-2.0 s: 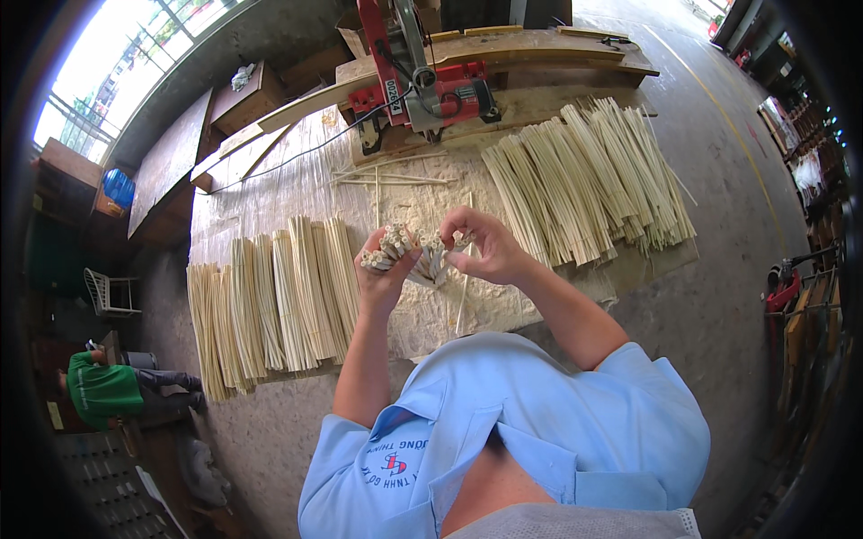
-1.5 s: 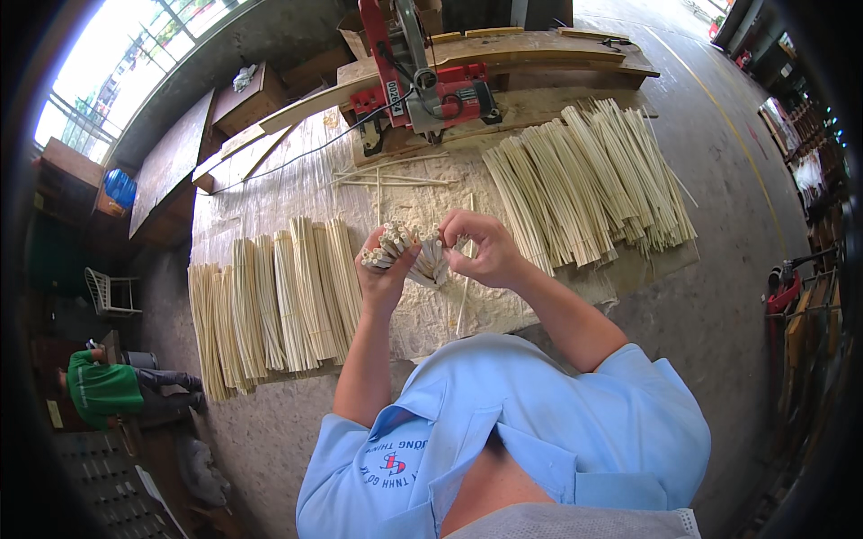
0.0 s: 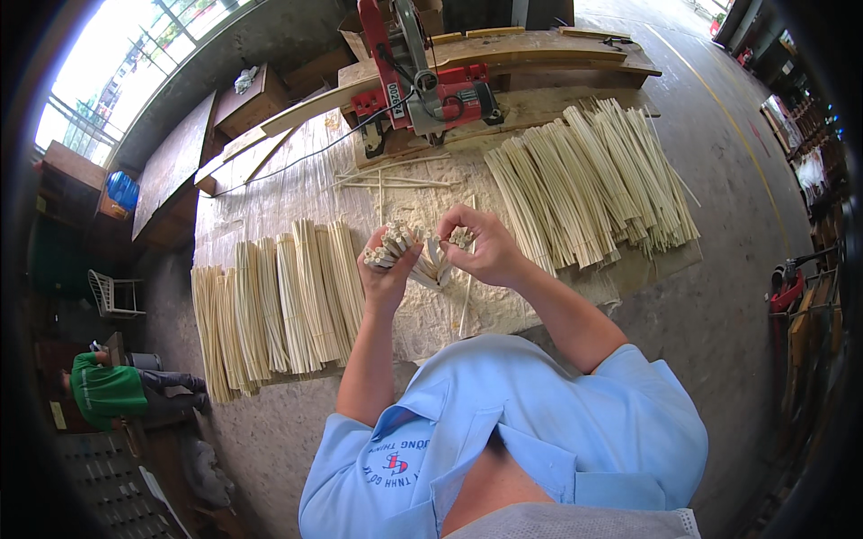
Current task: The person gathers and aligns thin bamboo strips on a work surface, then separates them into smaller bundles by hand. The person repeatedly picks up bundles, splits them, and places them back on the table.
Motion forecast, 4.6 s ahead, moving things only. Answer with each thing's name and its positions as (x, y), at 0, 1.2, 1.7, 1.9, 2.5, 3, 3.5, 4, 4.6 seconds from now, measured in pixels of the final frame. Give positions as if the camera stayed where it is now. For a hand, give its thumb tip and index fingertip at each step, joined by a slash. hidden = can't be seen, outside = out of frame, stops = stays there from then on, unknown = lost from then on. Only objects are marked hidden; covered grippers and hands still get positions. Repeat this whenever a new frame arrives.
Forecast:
left hand: (416, 248)/(404, 228) (418, 243)/(408, 233) (421, 243)/(412, 233) (422, 243)/(413, 233) (424, 247)/(418, 235) (426, 253)/(420, 237) (429, 253)/(422, 237) stops
right hand: (444, 248)/(446, 238) (444, 244)/(434, 233) (439, 241)/(442, 226) (428, 241)/(432, 224) (435, 233)/(431, 223) (427, 246)/(428, 237) (432, 241)/(420, 223) (428, 234)/(431, 222) (433, 248)/(424, 228)

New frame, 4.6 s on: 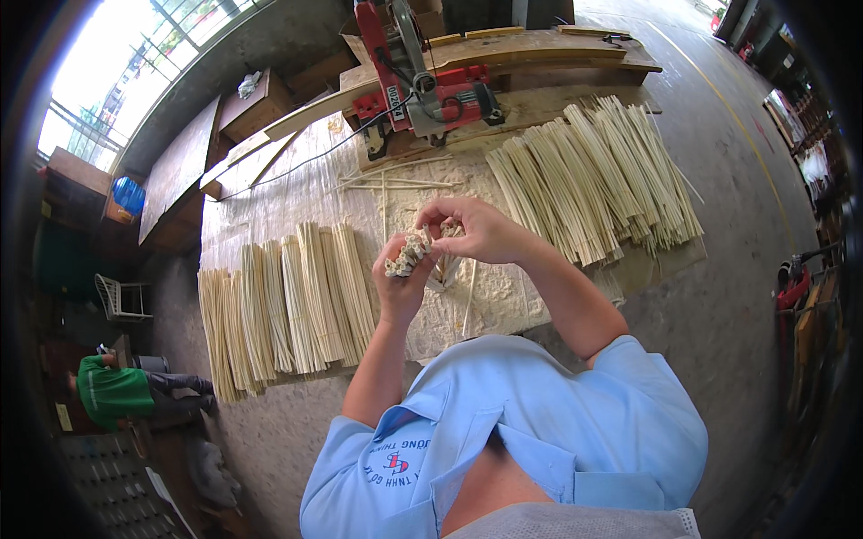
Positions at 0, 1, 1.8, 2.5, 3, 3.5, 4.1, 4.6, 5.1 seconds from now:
right hand: (433, 249)/(424, 229) (438, 243)/(428, 230) (424, 252)/(423, 239) (424, 258)/(428, 245) (426, 254)/(421, 242) (436, 247)/(431, 241) (433, 263)/(427, 248) (418, 276)/(422, 252) (421, 267)/(422, 252)

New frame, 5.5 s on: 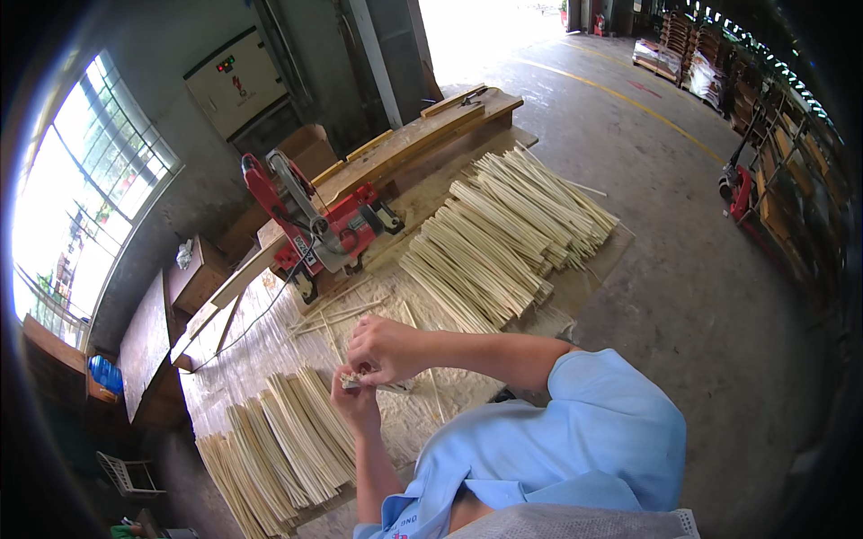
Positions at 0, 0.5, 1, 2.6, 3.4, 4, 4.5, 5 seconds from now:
bundle of bamboo strips: (379, 381) (379, 382) (376, 383) (375, 378) (375, 377) (378, 375) (373, 367) (369, 360)
single bamboo strip: (436, 391) (436, 391) (436, 391) (436, 391) (436, 391) (436, 391) (432, 367) (384, 380)
left hand: (373, 371)/(359, 369) (372, 375)/(358, 372) (369, 372)/(356, 364) (369, 376)/(365, 369) (368, 373)/(361, 365) (363, 373)/(358, 372) (447, 389)/(436, 395) (384, 426)/(379, 429)
right hand: (365, 384)/(364, 374) (372, 383)/(362, 374) (373, 376)/(363, 369) (371, 367)/(363, 360) (360, 366)/(361, 359) (363, 367)/(357, 358) (349, 351)/(348, 341) (339, 342)/(338, 330)

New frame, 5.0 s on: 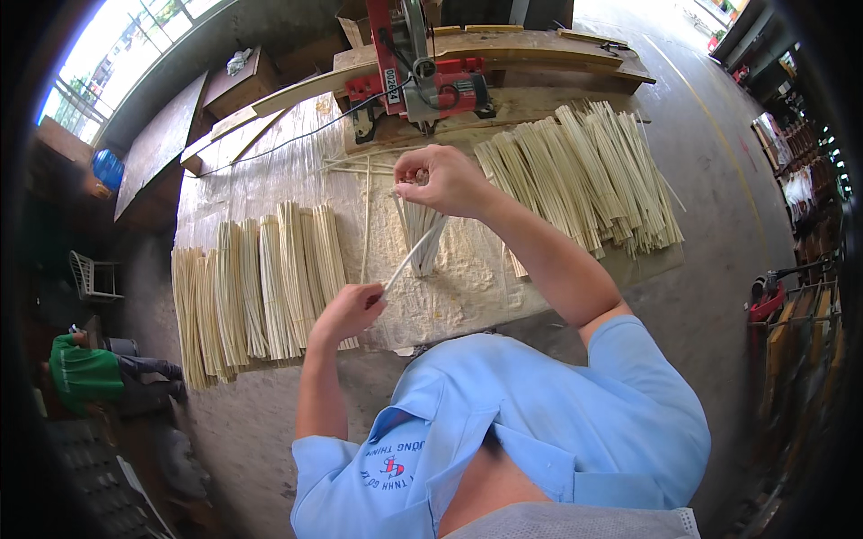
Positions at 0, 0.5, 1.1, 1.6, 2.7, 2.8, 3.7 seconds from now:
single bamboo strip: (411, 256) (327, 254) (261, 230) (287, 202) (299, 286) (297, 243) hidden
left hand: (387, 305)/(379, 305) (299, 303)/(292, 305) (376, 231)/(375, 232) (385, 233)/(385, 234) (393, 241)/(392, 245) (394, 237)/(394, 239) (447, 176)/(432, 117)
right hand: (398, 193)/(401, 181) (404, 172)/(406, 167) (395, 207)/(397, 197) (394, 210)/(394, 199) (393, 176)/(399, 195) (393, 178)/(401, 196) (446, 150)/(393, 149)

